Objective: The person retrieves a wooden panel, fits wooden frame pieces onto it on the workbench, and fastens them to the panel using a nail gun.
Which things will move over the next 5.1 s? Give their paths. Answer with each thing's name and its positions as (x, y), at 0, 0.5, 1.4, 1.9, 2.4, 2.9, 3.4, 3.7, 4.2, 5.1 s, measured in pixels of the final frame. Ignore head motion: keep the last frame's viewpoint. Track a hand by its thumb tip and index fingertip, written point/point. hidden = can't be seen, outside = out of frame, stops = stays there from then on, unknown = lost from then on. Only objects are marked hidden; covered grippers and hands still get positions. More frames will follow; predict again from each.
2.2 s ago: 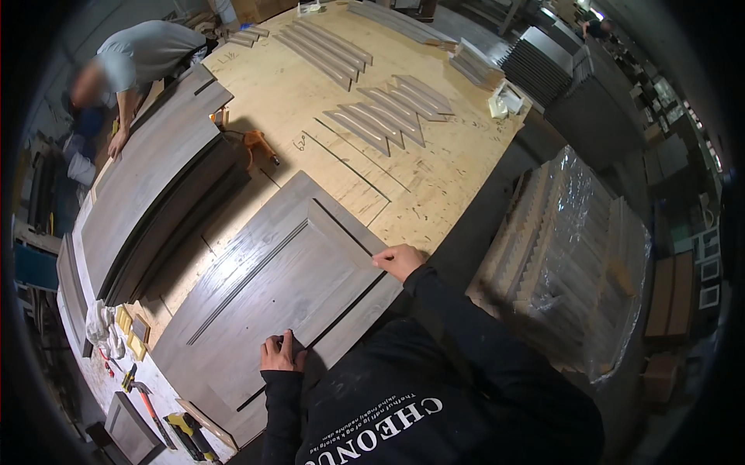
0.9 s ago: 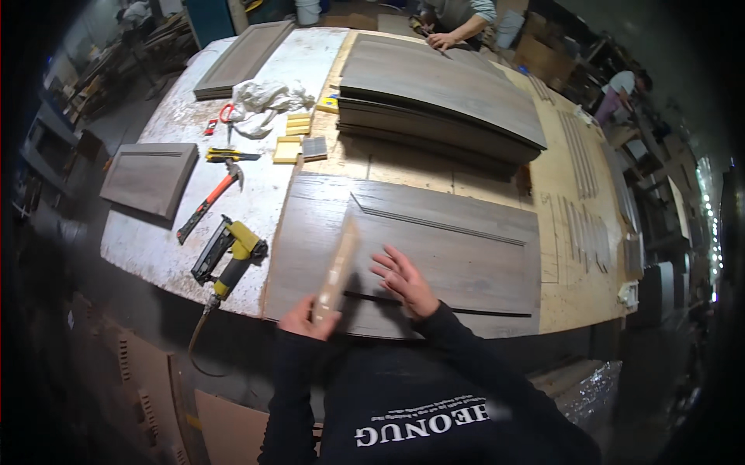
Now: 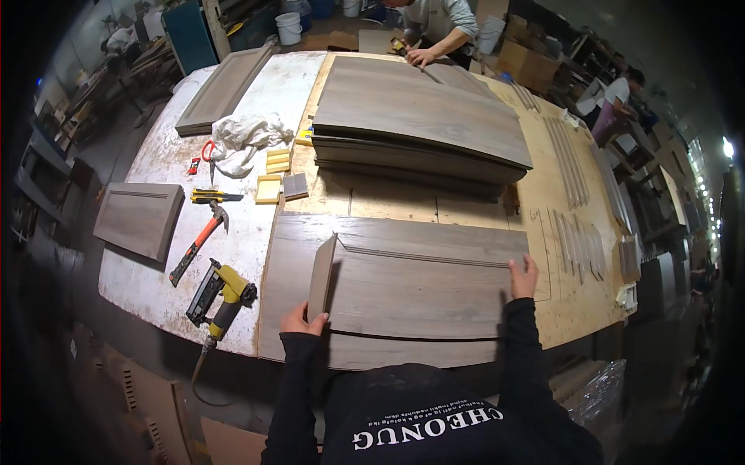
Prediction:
grey framed wooden door panel: (421, 295) (431, 290) (431, 290) (428, 293) (435, 297) (439, 293) (439, 290) (442, 295) (419, 299) (373, 333)
short mitred wooden frame piece: (321, 279) (368, 289) (328, 264) (326, 270) (307, 275) (277, 273) (268, 278) (280, 277) (311, 302) (312, 349)
left hand: (327, 318)/(311, 304) (319, 299)/(325, 273) (337, 294)/(318, 271) (332, 279)/(311, 263) (315, 279)/(294, 265) (283, 291)/(266, 281) (265, 308)/(259, 304) (272, 316)/(272, 316) (299, 352)/(297, 349) (347, 392)/(329, 383)
right hand: (509, 260)/(522, 252) (468, 255)/(451, 246) (395, 317)/(401, 280) (516, 284)/(530, 279) (511, 287)/(514, 285) (508, 288)/(511, 287) (510, 297)/(510, 296) (510, 313)/(509, 315) (522, 307)/(522, 307) (381, 384)/(369, 354)

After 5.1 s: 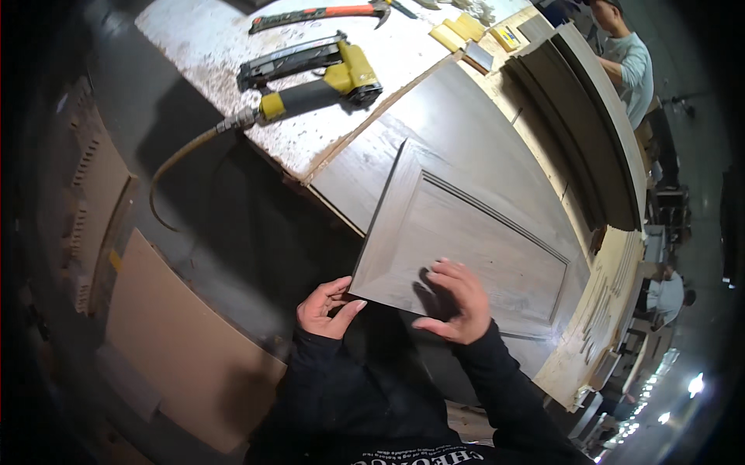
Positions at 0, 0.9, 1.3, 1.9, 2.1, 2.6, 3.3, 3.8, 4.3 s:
grey framed wooden door panel: (483, 253) (458, 243) (452, 239) (453, 237) (454, 236) (455, 236) (458, 238) (450, 234) (452, 233)
left hand: (357, 304)/(344, 278) (363, 303)/(354, 285) (368, 307)/(357, 296) (369, 305)/(359, 292) (369, 305)/(358, 292) (373, 307)/(358, 293) (366, 306)/(355, 301) (371, 307)/(357, 284) (369, 302)/(360, 284)
right hand: (422, 320)/(439, 275) (393, 313)/(403, 274) (389, 309)/(391, 260) (395, 311)/(404, 268) (393, 310)/(401, 267) (389, 311)/(395, 269) (388, 310)/(392, 267) (390, 311)/(401, 267) (391, 311)/(395, 269)

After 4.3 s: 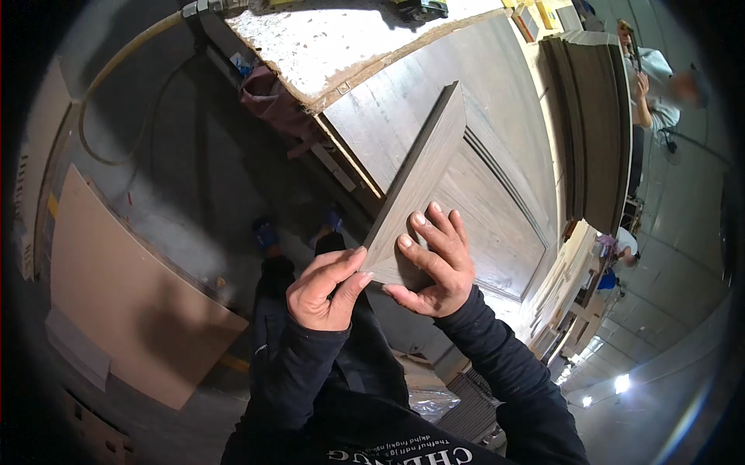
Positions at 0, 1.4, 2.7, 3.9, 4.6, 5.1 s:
grey framed wooden door panel: (484, 212) (484, 215) (478, 226) (476, 230) (477, 232) (474, 226)
short mitred wooden frame piece: (419, 177) (408, 176) (369, 140) (368, 143) (372, 147) (358, 141)
left hand: (365, 274)/(358, 252) (357, 275)/(346, 249) (311, 209)/(303, 206) (310, 232)/(303, 210) (315, 230)/(307, 216) (309, 229)/(295, 222)
right hand: (389, 286)/(402, 238) (384, 286)/(405, 243) (361, 249)/(377, 202) (362, 252)/(377, 210) (366, 250)/(385, 217) (357, 253)/(372, 201)

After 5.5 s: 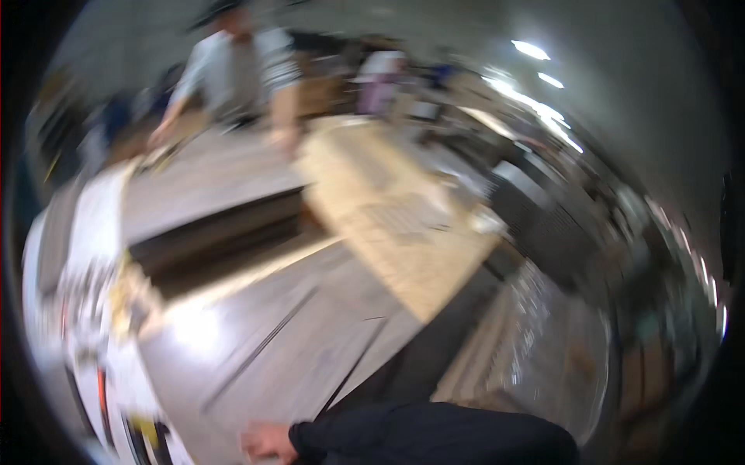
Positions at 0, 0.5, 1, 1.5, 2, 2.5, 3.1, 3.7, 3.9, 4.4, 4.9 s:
grey framed wooden door panel: (305, 366) (304, 358) (293, 362) (289, 373) (257, 389) (257, 389) (257, 390) (254, 393) (272, 374) (293, 364) (285, 360)
short mitred wooden frame piece: (221, 432) (219, 428) (216, 423) (232, 427) (243, 413) (244, 413) (246, 413) (243, 416) (245, 406) (218, 428) (197, 423)
yellow pneumatic nail gun: (148, 439) hidden hidden hidden outside outside outside outside outside (142, 433) (142, 434)
left hand: (195, 448)/(178, 446) (207, 393)/(191, 381) (217, 440)/(204, 429) (233, 464)/(222, 450) outside outside outside outside outside (184, 423)/(159, 406) (210, 434)/(193, 428)
right hand: outside/(247, 458) outside/(218, 450) (293, 455)/(262, 444) (296, 459)/(265, 448) (294, 453)/(265, 439) unknown

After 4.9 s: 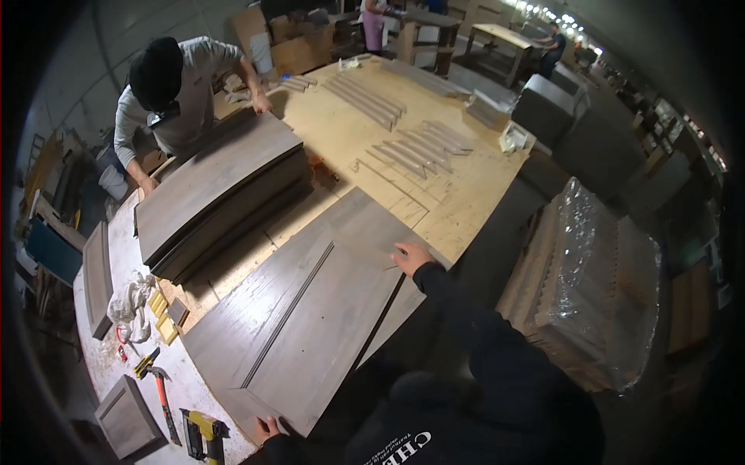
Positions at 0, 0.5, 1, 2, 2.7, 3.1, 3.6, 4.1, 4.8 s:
grey framed wooden door panel: (317, 331) (340, 317) (354, 307) (322, 323) (314, 320) (305, 330) (304, 328) (298, 341) (296, 351)
short mitred wooden frame piece: (254, 409) (255, 371) (261, 273) (253, 254) (244, 261) (243, 268) (244, 265) (236, 288) (231, 306)
left hand: (266, 416)/(251, 414) (262, 366)/(252, 371) (297, 371)/(279, 363) (357, 414)/(339, 400) (349, 412)/(332, 403) (321, 416)/(310, 410) (324, 415)/(310, 409) (330, 418)/(317, 413) (332, 423)/(319, 420)
right hand: (392, 256)/(396, 245) (433, 270)/(437, 264) (448, 356)/(448, 350) (381, 394)/(382, 393) (367, 380)/(360, 353) (395, 352)/(392, 337) (396, 352)/(394, 337) (343, 413)/(318, 392) (348, 415)/(328, 397)

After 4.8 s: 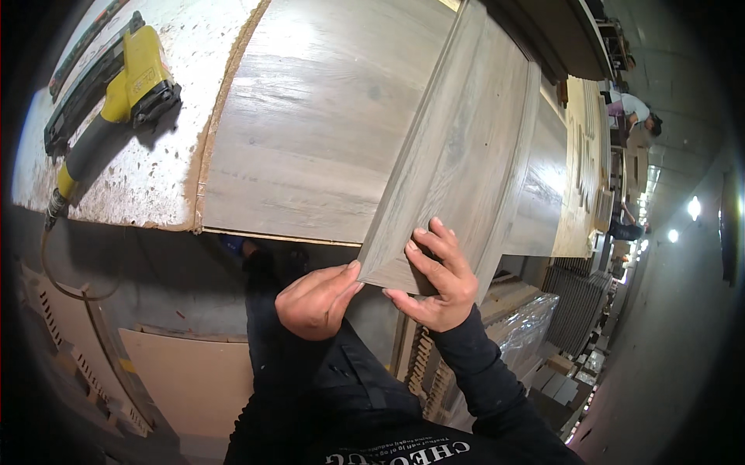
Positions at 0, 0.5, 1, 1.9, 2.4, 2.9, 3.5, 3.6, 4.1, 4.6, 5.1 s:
grey framed wooden door panel: (463, 157) (463, 161) (466, 156) (467, 140) (474, 134) (471, 147) (472, 148) (472, 148) (473, 151) (467, 143) (440, 136)
short mitred wooden frame piece: (508, 33) (509, 38) (513, 38) (517, 23) (521, 26) (510, 20) (506, 20) (506, 20) (503, 22) (513, 23) (501, 34)
yellow pneumatic nail gun: (113, 102) (113, 102) (113, 102) (113, 102) (148, 130) (264, 283) (276, 278) (276, 277) (275, 278) (269, 280) (129, 95)
left hand: (355, 280)/(355, 264) (359, 293)/(352, 269) (353, 294)/(352, 276) (349, 299)/(335, 267) (123, 186)/(109, 136) (275, 322)/(276, 271) (274, 313)/(282, 274) (274, 312)/(282, 274) (275, 315)/(281, 278) (271, 318)/(268, 273) (214, 197)/(206, 142)
right hand: (391, 289)/(410, 247) (394, 293)/(413, 248) (391, 294)/(401, 240) (389, 286)/(397, 235) (389, 279)/(396, 232) (394, 288)/(402, 238) unknown

